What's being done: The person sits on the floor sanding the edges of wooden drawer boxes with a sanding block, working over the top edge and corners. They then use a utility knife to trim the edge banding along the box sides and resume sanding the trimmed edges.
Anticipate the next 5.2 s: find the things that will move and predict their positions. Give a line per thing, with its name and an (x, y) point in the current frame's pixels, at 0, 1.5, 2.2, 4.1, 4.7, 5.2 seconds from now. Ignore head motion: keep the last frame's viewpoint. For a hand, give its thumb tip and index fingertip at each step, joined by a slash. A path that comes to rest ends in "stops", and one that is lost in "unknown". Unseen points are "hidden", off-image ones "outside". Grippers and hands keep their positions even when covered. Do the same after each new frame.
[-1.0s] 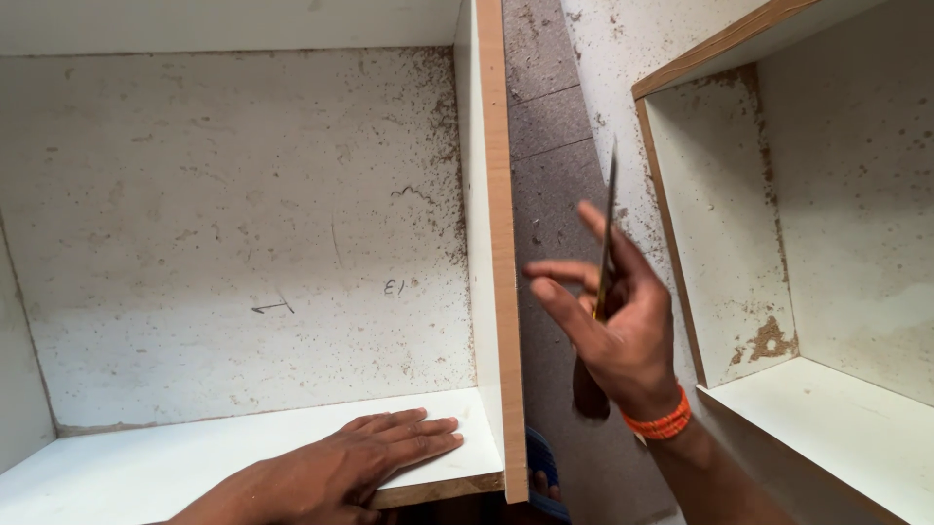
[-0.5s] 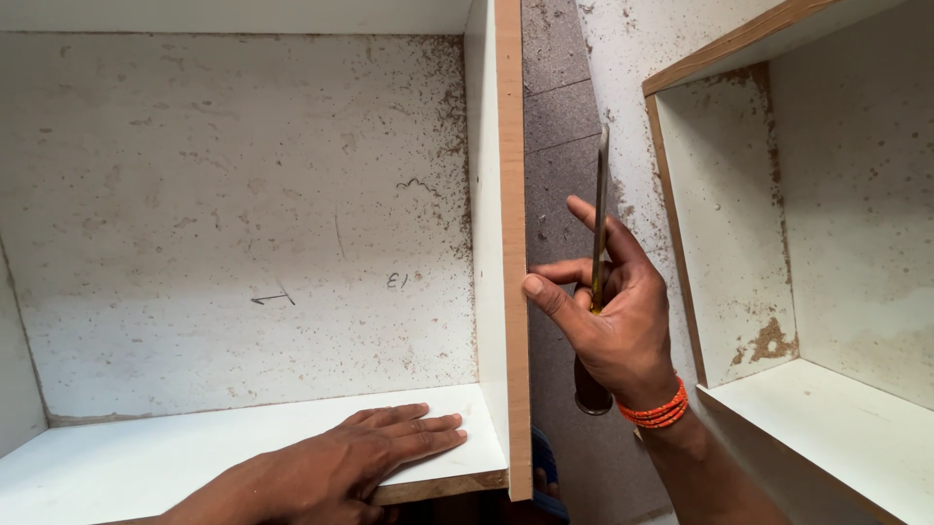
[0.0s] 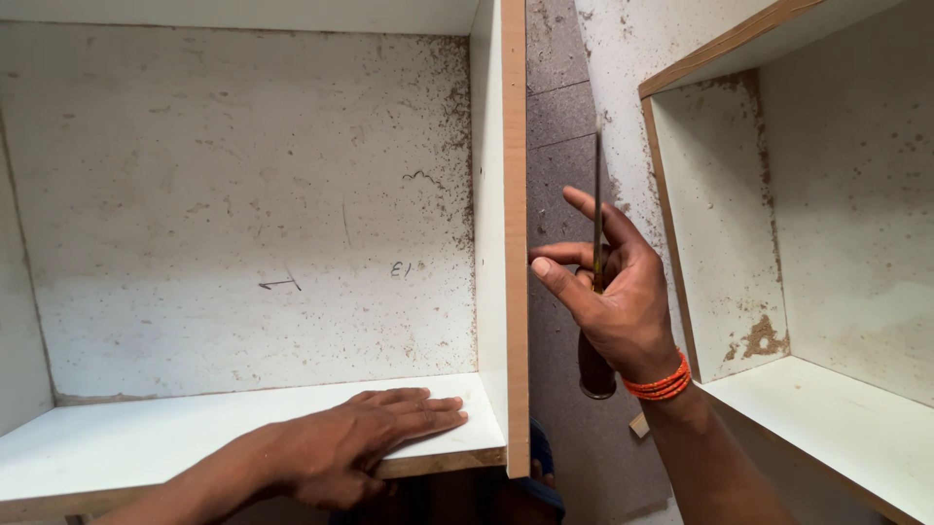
chisel with yellow blade and brown handle: (597, 277) (597, 194) (616, 195) (555, 275) stops
left hand: (377, 490)/(462, 411) (532, 333)/(524, 337) (523, 384)/(469, 377) (438, 423)/(464, 398) (457, 411)/(510, 368) (479, 417)/(491, 399)
right hand: (541, 265)/(572, 196) (561, 182)/(534, 155) (593, 189)/(579, 181) outside unknown

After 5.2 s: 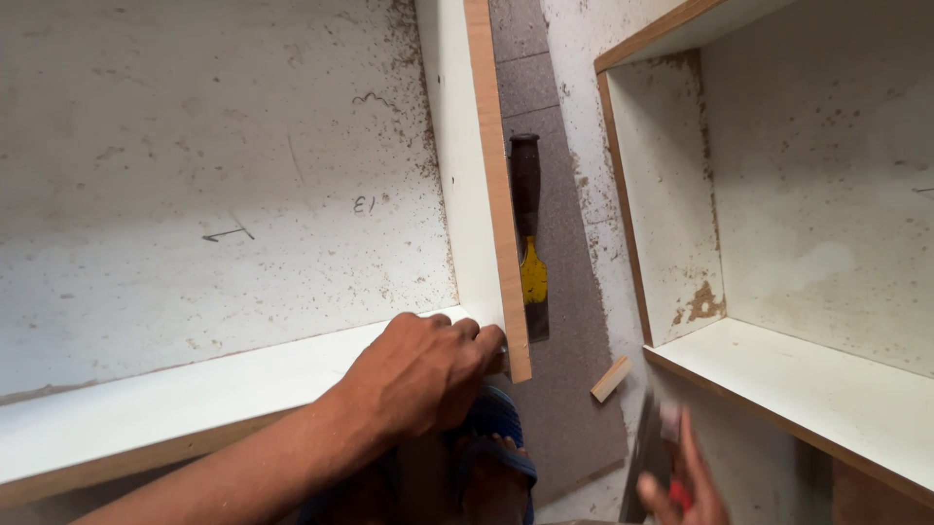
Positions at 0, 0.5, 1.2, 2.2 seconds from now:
small black and red hand plane: (657, 459) (539, 360) (509, 364) (491, 280)
left hand: (458, 366)/(468, 348) (457, 387)/(452, 353) (435, 395)/(466, 315) (425, 394)/(459, 316)
right hand: (643, 470)/(690, 415) (520, 354)/(527, 275) (516, 393)/(510, 329) (494, 297)/(480, 226)

